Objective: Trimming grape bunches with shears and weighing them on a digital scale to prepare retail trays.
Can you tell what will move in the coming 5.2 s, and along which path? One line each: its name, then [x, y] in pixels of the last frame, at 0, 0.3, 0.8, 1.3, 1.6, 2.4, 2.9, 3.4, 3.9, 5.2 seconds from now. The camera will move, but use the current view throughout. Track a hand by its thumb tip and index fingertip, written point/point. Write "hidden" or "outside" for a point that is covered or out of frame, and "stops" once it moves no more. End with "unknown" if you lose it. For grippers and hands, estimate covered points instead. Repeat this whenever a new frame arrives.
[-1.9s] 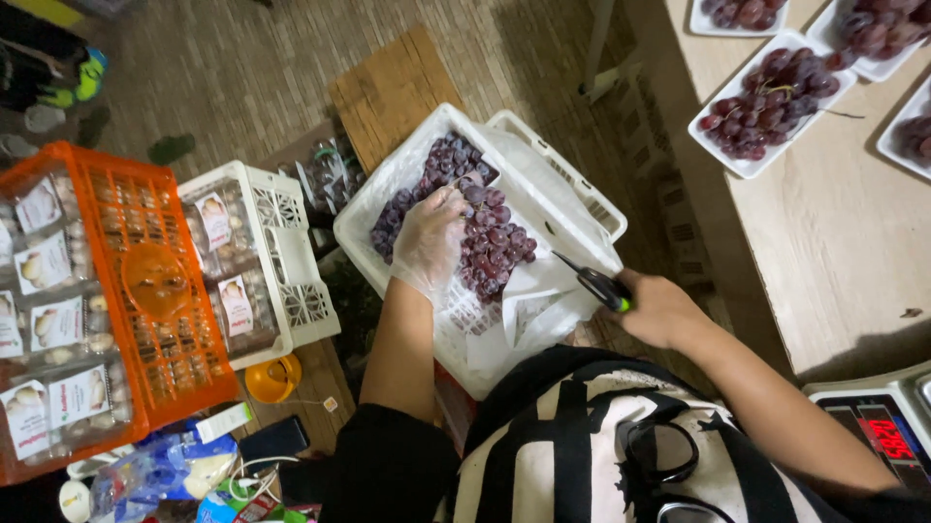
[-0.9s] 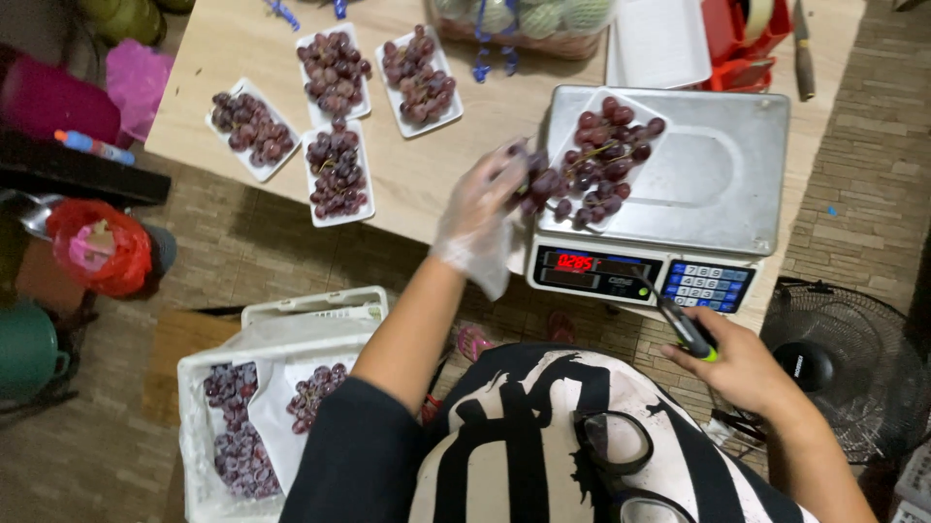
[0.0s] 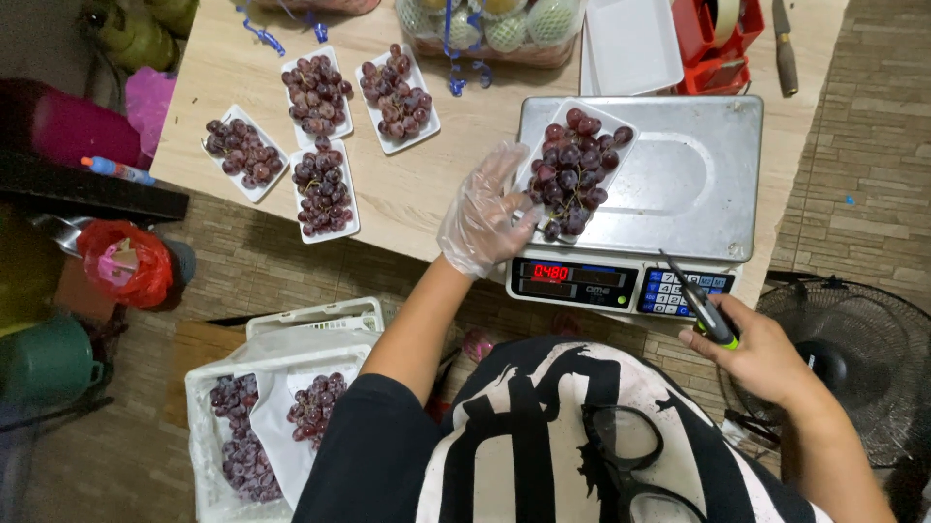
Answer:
black and green pruning shears: [704, 311] [709, 292] [702, 287] [651, 264] [670, 266] [489, 281] [471, 274] [492, 301] [503, 298] [512, 299]
small bunch of red grapes: [561, 192] [561, 192] [561, 192] [572, 190] [558, 172] [437, 214] [422, 224] stops
left hand: [542, 206]/[523, 211] [545, 187]/[530, 193] [544, 203]/[536, 213] [603, 191]/[594, 149] [567, 149]/[565, 141] [426, 206]/[423, 200] [405, 216]/[399, 204] [471, 162]/[475, 150] [553, 168]/[567, 156] [518, 177]/[529, 157]
right hand: [686, 336]/[697, 316] [687, 323]/[695, 302] [680, 314]/[688, 297] [635, 294]/[648, 278] [650, 296]/[663, 283] [472, 296]/[482, 296] [448, 278]/[460, 287] [471, 310]/[481, 310] [484, 317]/[495, 316] [493, 319]/[504, 318]

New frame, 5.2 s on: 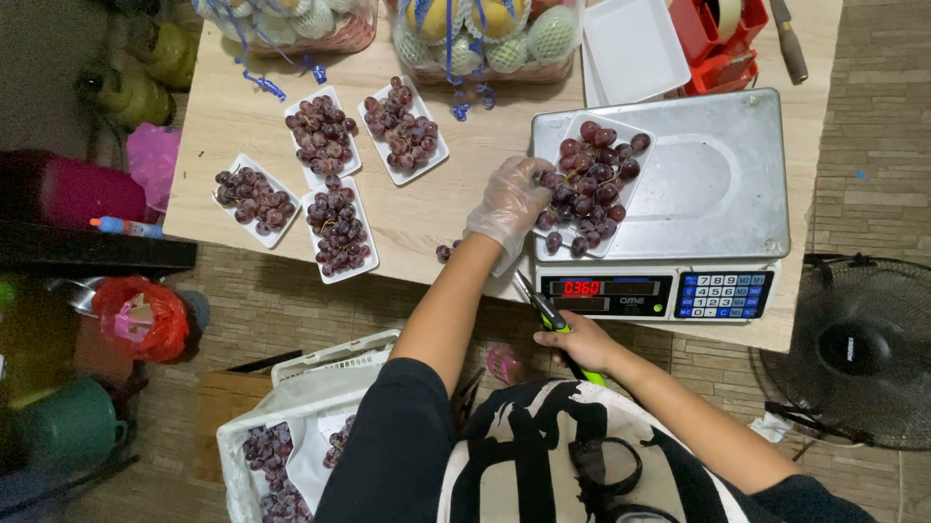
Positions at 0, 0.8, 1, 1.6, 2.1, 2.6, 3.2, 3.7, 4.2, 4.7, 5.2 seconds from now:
black and green pruning shears: [551, 315] [547, 322] [547, 318] [548, 323] [536, 321] [525, 312] [497, 296] [492, 289] [492, 283] [484, 282] [479, 275]
left hand: [545, 191]/[554, 170] [587, 222]/[581, 186] [588, 264]/[559, 184] [549, 248]/[519, 175] [419, 269]/[414, 257] [448, 255]/[439, 241] [456, 253]/[450, 230] [439, 245]/[430, 224] [419, 250]/[404, 250] [445, 247]/[439, 242] [448, 254]/[437, 240]
right hand: [535, 339]/[545, 336] [532, 342]/[543, 338] [534, 343]/[545, 339] [534, 342]/[545, 337] [519, 334]/[533, 329] [504, 328]/[519, 320] [479, 309]/[489, 311] [472, 301]/[483, 305] [474, 296]/[486, 298] [469, 297]/[482, 298] [464, 291]/[483, 287]

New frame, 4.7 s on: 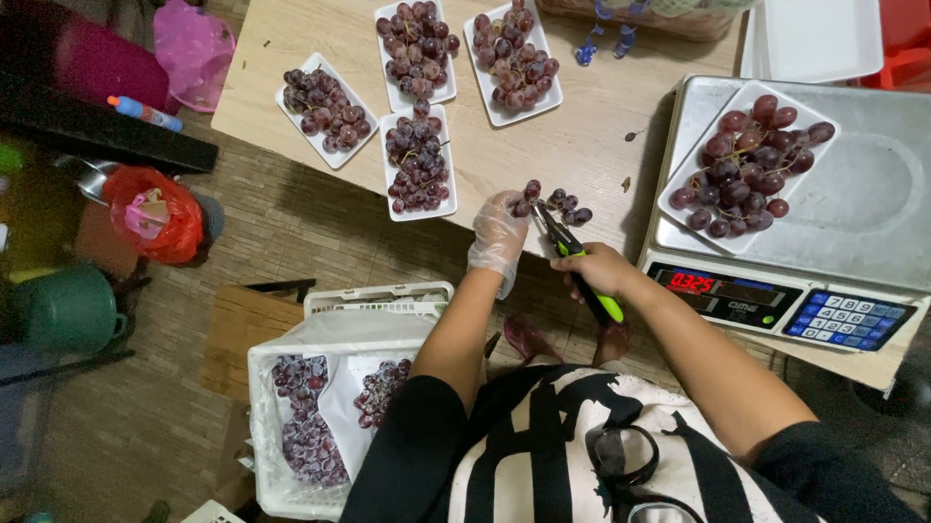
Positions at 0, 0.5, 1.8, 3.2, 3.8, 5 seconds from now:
black and green pruning shears: [572, 251] [564, 243] [878, 384] [792, 306] [577, 286] [553, 271]
small bunch of red grapes: [550, 205] [546, 206] [575, 218] [575, 218] [546, 212] [554, 218]
left hand: [527, 205]/[522, 198] [531, 213]/[520, 195] [806, 131]/[773, 104] [515, 230]/[522, 205] [534, 221]/[532, 206] [522, 207]/[524, 199]
right hand: [554, 264]/[563, 268] [547, 257]/[563, 256] [843, 394]/[837, 389] [767, 329]/[755, 319] [558, 295]/[567, 301] [533, 274]/[540, 283]

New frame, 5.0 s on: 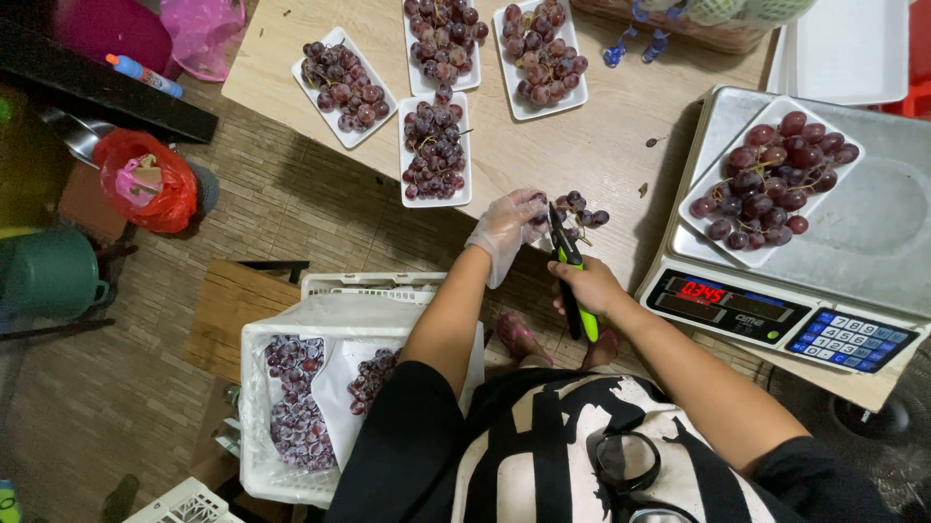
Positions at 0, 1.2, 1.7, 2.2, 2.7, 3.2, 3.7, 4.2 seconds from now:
black and green pruning shears: [569, 266] [870, 366] [898, 282] [875, 225] [735, 196] [560, 187] [540, 170] [639, 187]
white foam tray of grapes: [771, 180] [771, 180] [771, 180] [767, 193] [640, 187] [508, 209] [489, 182] [500, 182]
left hand: [540, 200]/[542, 193] [728, 237]/[761, 222] [677, 201]/[672, 186] [693, 196]/[704, 179] [572, 207]/[580, 187] [472, 237]/[475, 225] [455, 202]/[453, 190] [502, 244]/[466, 211]
right hand: [549, 267]/[554, 277] [832, 371]/[815, 358] [860, 293]/[841, 262] [835, 251]/[819, 227] [701, 217]/[690, 198] [548, 205]/[548, 201] [525, 184]/[528, 180] [620, 208]/[611, 194]

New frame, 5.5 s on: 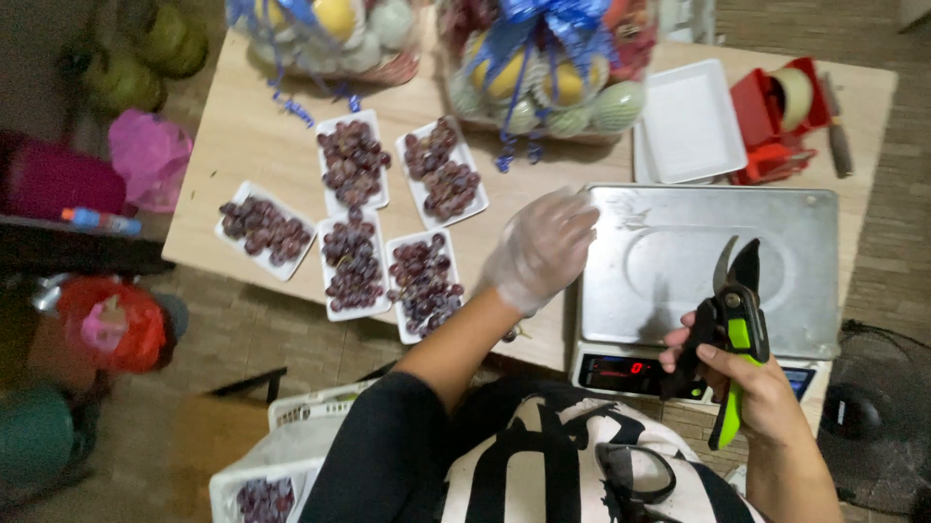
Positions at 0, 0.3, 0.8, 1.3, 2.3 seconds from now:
black and green pruning shears: [732, 331] [825, 424] [879, 433] [847, 293] [915, 365]
empty white foam tray: [691, 121] [689, 109] [688, 109] [644, 175] [669, 250]
digital weighing scale: [706, 291] [706, 291] [706, 291] [689, 278] [719, 296]
left hand: [574, 212]/[593, 204] [711, 177]/[710, 164] [704, 171]/[711, 146] [656, 256]/[656, 272] [517, 309]/[520, 296]
right hand: [701, 354]/[686, 325] [789, 430]/[779, 395] [843, 420]/[842, 397] [800, 304]/[814, 299] [858, 350]/[883, 361]

